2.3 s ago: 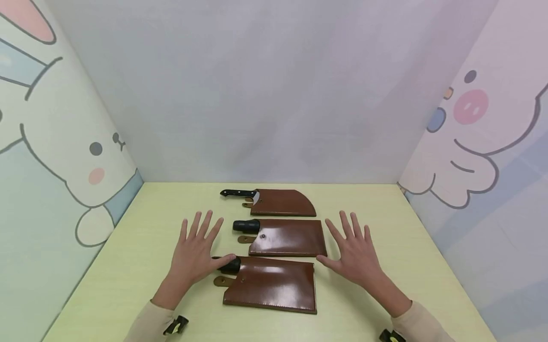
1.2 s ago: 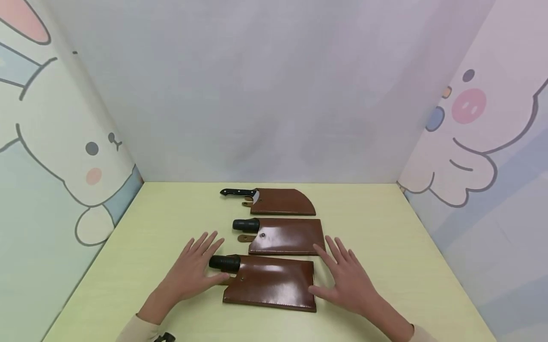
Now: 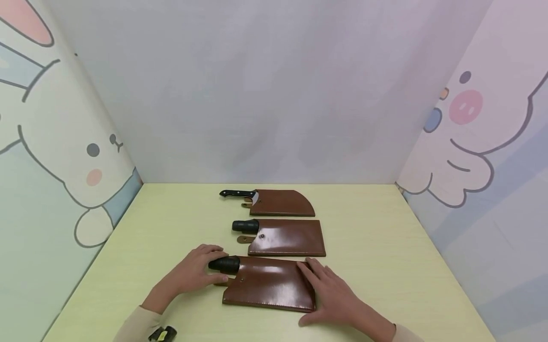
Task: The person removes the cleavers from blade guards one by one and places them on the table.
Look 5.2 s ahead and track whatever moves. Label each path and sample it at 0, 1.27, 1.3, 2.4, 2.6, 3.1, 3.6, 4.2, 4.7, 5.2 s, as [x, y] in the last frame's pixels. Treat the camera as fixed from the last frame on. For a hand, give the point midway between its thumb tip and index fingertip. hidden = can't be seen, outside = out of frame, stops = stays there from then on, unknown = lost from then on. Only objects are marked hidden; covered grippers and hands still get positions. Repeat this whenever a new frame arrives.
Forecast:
large black-bladed cleaver: [230, 265] [232, 259] [232, 259] [237, 255] [239, 255] [241, 255] [241, 259] [234, 263] [228, 261] [223, 263]
large rectangular brown leather blade guard: [271, 283] [273, 277] [273, 277] [283, 267] [285, 267] [288, 267] [296, 266] [300, 269] [307, 267] [312, 269]
left hand: [226, 271] [226, 265] [226, 265] [220, 261] [219, 260] [219, 259] [213, 256] [203, 259] [196, 257] [189, 259]
right hand: [299, 296] [304, 284] [304, 283] [316, 271] [318, 271] [322, 272] [329, 272] [334, 274] [341, 274] [346, 276]

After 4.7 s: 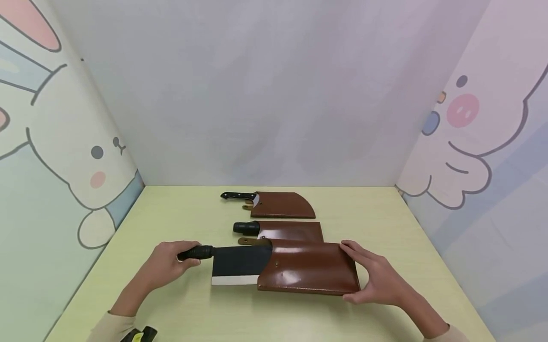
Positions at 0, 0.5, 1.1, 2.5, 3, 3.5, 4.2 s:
large black-bladed cleaver: [230, 262] [225, 264] [217, 267] [209, 288] stops
large rectangular brown leather blade guard: [308, 268] [313, 270] [320, 273] [329, 292] stops
left hand: [198, 258] [191, 260] [179, 265] [172, 283] [172, 285] [176, 279] [216, 243]
right hand: [342, 275] [347, 276] [357, 282] [366, 298] [363, 300] [363, 301] [347, 266]

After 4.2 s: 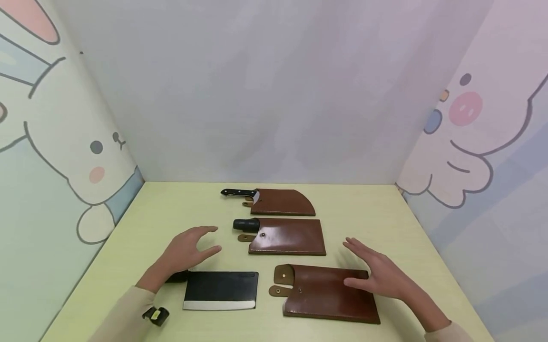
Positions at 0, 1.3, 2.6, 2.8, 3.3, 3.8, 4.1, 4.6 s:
left hand: [215, 241] [248, 230] stops
right hand: [346, 264] [309, 241] [306, 243] [307, 243] [310, 242] [313, 238] stops

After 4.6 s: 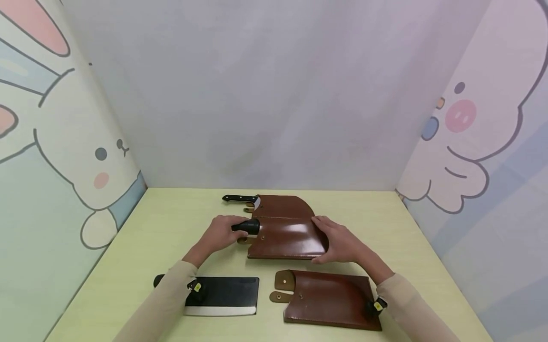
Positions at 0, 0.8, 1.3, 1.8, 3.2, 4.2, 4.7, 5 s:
medium black-bladed cleaver: [253, 226] [254, 228] [256, 232] [254, 234] [245, 235] [239, 234] [236, 234] [231, 234]
medium rectangular brown leather blade guard: [289, 238] [293, 240] [297, 241] hidden [305, 240] [311, 240] [318, 238] [324, 237]
left hand: [248, 231] [243, 229] [237, 229] [233, 230] [220, 228] [210, 228] [201, 229] [195, 230]

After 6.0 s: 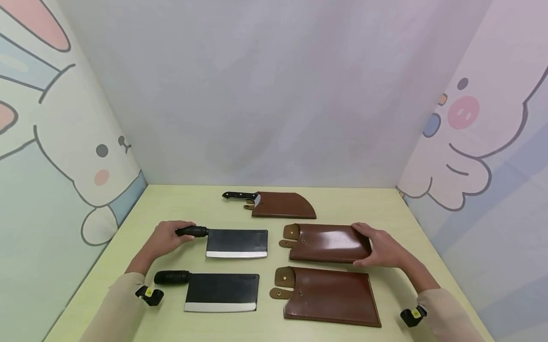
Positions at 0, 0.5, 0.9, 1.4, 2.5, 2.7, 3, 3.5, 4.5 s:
left hand: [191, 234] [191, 236] [191, 239] [192, 239] [228, 197] [231, 196] stops
right hand: [355, 246] [353, 247] [352, 250] [353, 252] [326, 214] [318, 210] [308, 207] [300, 209] [299, 209]

